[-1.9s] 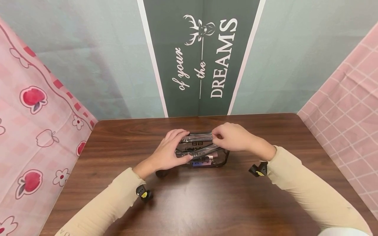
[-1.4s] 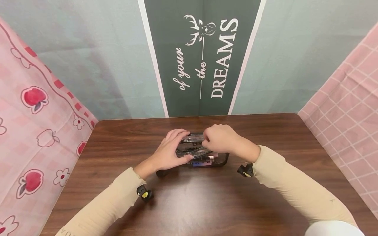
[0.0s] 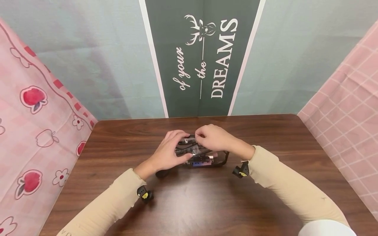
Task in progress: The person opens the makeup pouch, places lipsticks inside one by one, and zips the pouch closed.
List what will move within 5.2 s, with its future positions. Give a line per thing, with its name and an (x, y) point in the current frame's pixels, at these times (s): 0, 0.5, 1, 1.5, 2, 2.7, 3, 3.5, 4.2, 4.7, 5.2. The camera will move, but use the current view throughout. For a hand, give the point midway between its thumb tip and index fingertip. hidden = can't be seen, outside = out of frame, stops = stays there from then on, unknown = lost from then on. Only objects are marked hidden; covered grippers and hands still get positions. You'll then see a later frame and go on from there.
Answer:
right hand: (203, 141) (207, 140) (213, 137) (220, 137) stops

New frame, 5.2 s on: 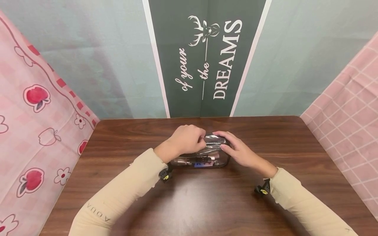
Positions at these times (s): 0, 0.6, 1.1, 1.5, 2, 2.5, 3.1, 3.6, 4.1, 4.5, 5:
left hand: (204, 143) (199, 144) (197, 142) (197, 142) (195, 141) (187, 142) (178, 141) (167, 143) (165, 147) (163, 151) (165, 155)

